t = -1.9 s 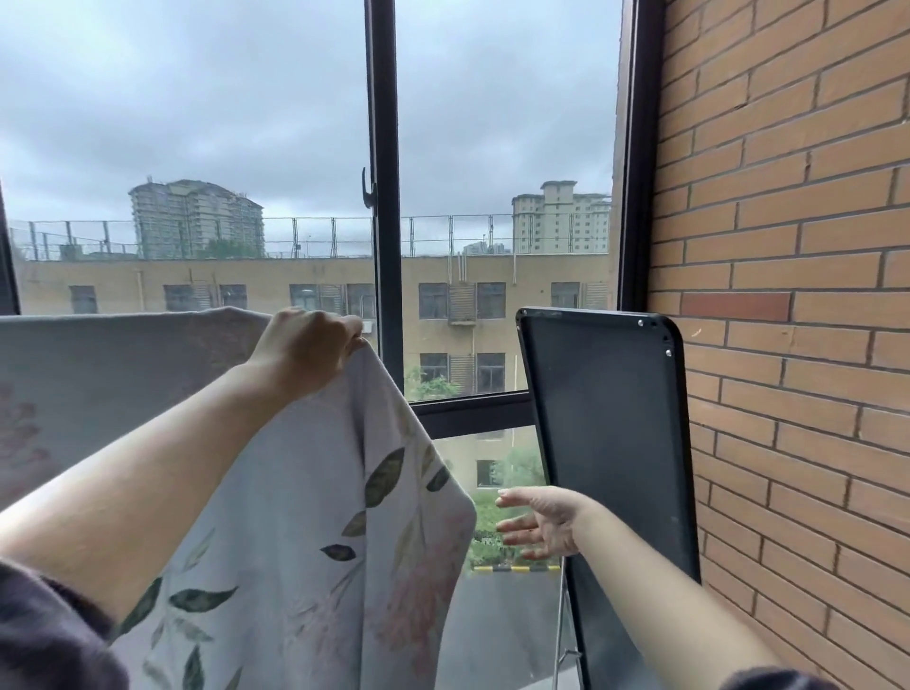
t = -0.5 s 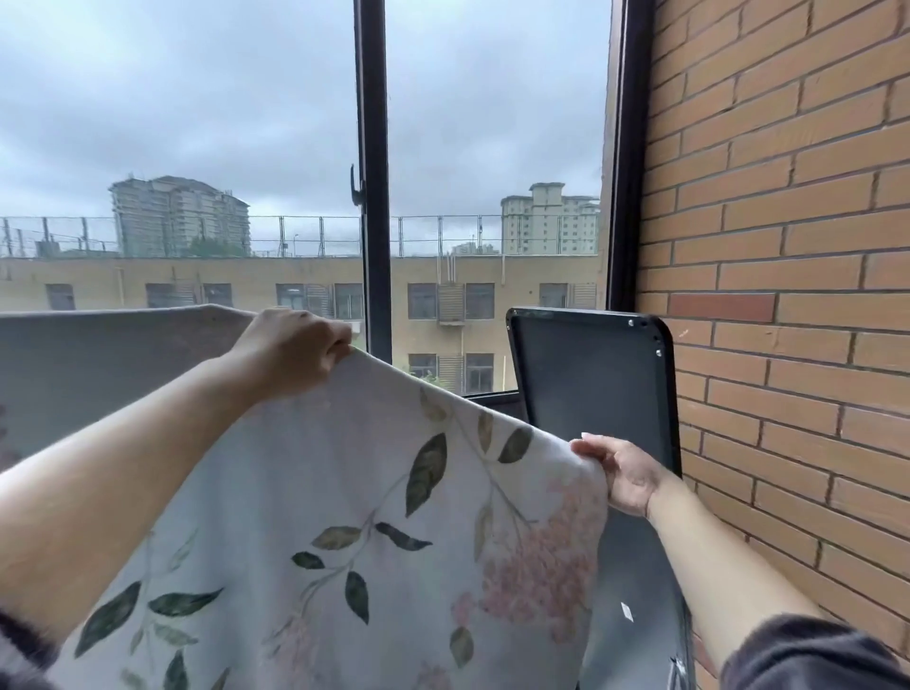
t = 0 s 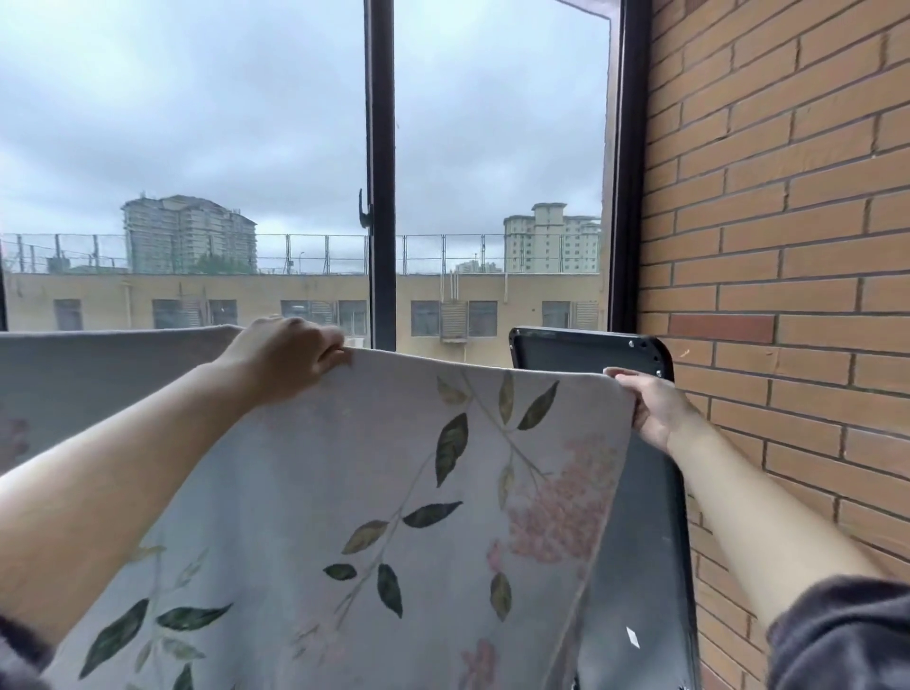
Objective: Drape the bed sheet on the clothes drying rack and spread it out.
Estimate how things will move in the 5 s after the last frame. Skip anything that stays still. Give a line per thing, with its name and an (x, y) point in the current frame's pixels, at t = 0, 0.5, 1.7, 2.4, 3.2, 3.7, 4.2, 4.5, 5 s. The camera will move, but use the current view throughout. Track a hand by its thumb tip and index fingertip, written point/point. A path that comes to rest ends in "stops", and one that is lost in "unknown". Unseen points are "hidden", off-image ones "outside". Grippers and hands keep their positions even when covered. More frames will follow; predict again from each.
floral bed sheet: (313, 512) (321, 503) (225, 549) (123, 639) (123, 639) outside outside outside outside
left hand: (353, 342)/(331, 349) (335, 304)/(326, 311) (374, 636)/(393, 596) outside outside outside outside outside outside
right hand: (616, 384)/(605, 376) (623, 310)/(624, 310) (542, 545)/(548, 521) outside outside outside outside outside outside

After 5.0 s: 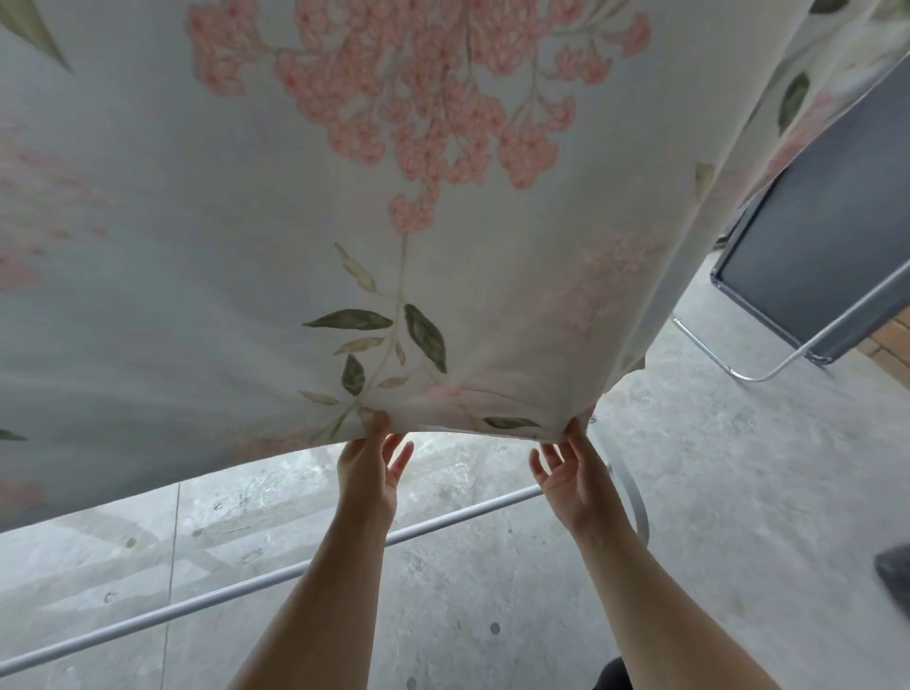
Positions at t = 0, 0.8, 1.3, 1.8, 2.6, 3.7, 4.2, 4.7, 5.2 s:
floral bed sheet: (363, 228) (249, 241) (189, 256) (100, 263) (15, 260) outside outside outside outside
left hand: (390, 415)/(389, 410) (85, 506)/(89, 502) (133, 509)/(137, 508) (52, 561)/(56, 541) outside outside outside outside outside
right hand: (560, 418)/(554, 408) (350, 442)/(347, 433) (366, 449)/(370, 440) (267, 503)/(265, 484) (151, 485)/(149, 475) (14, 539)/(11, 542) outside outside outside

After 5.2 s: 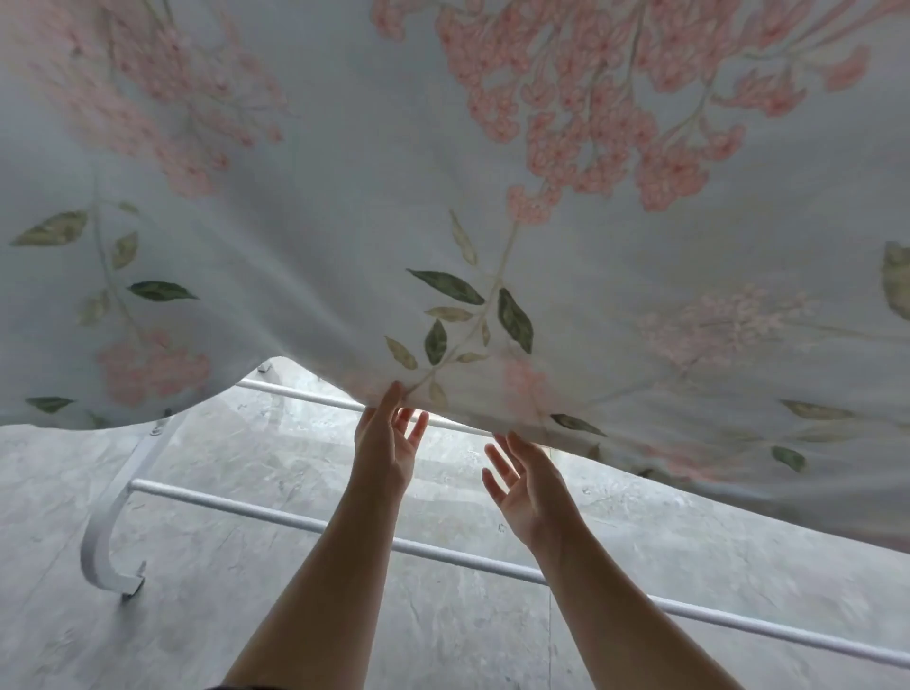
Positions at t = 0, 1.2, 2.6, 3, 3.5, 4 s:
floral bed sheet: (483, 228) (271, 187) (271, 187) (271, 187) (216, 184) (202, 203)
left hand: (406, 385)/(399, 374) (140, 458)/(160, 451) (36, 529)/(56, 515) outside/(18, 465) outside (5, 430)/(16, 432)
right hand: (499, 436)/(497, 430) (342, 493)/(343, 495) (243, 515)/(245, 510) (170, 454)/(188, 447) (170, 410)/(173, 401) (129, 418)/(180, 416)

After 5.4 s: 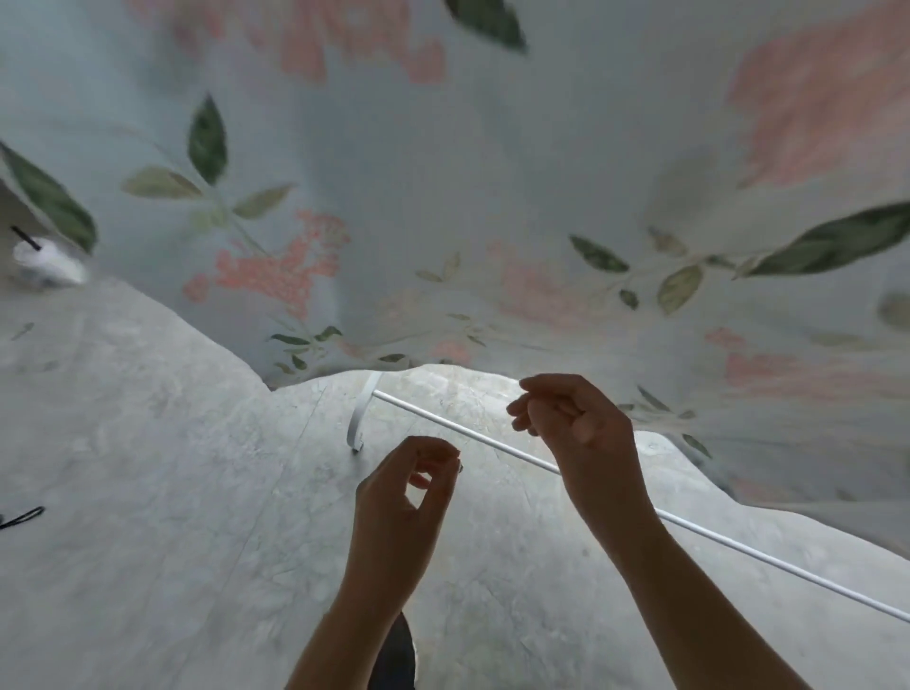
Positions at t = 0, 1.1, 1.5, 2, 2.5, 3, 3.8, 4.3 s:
floral bed sheet: (526, 213) (526, 213) outside outside hidden hidden hidden hidden

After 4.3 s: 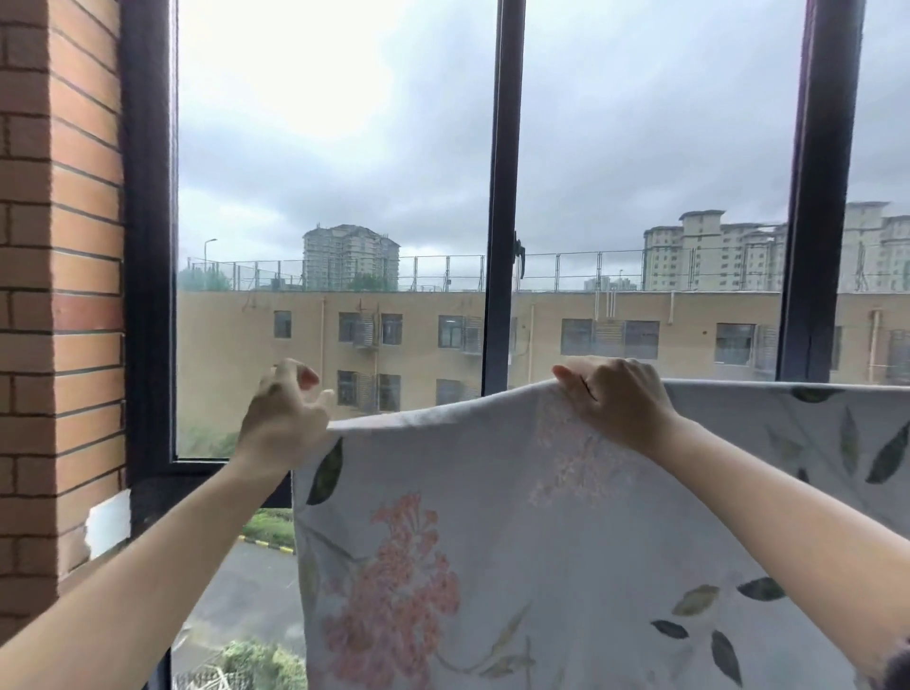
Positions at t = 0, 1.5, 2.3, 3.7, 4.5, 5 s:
floral bed sheet: (597, 541) outside outside outside outside outside
left hand: (330, 387)/(317, 384) outside outside outside outside outside
right hand: (561, 364)/(582, 392) outside outside outside outside outside

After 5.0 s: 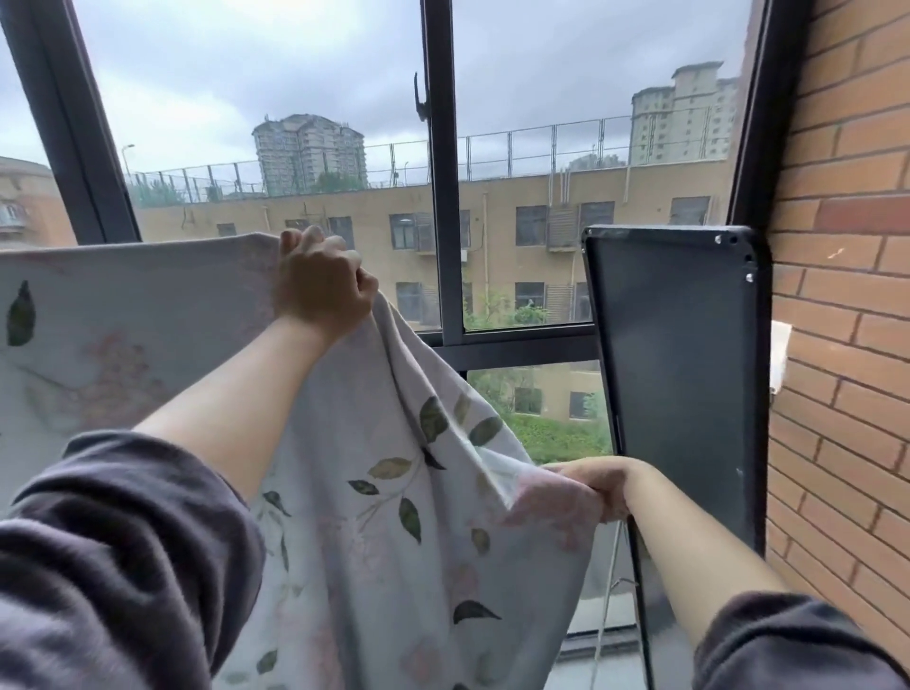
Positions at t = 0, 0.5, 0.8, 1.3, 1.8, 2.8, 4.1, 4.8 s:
floral bed sheet: (320, 462) (326, 446) (342, 444) (350, 459) (343, 458) (379, 413) (366, 391) (357, 419)
left hand: (358, 272)/(340, 285) (355, 277)/(338, 292) (353, 275)/(336, 291) (351, 277)/(335, 290) (353, 272)/(336, 287) (354, 219)/(348, 231) (296, 208)/(286, 242) (320, 231)/(305, 249)
right hand: (533, 501)/(511, 490) (602, 373)/(594, 367) (601, 396)/(593, 396) (611, 449)/(597, 472) (599, 450)/(567, 464) (672, 245)/(665, 236) (672, 183)/(673, 186) (682, 230)/(664, 240)

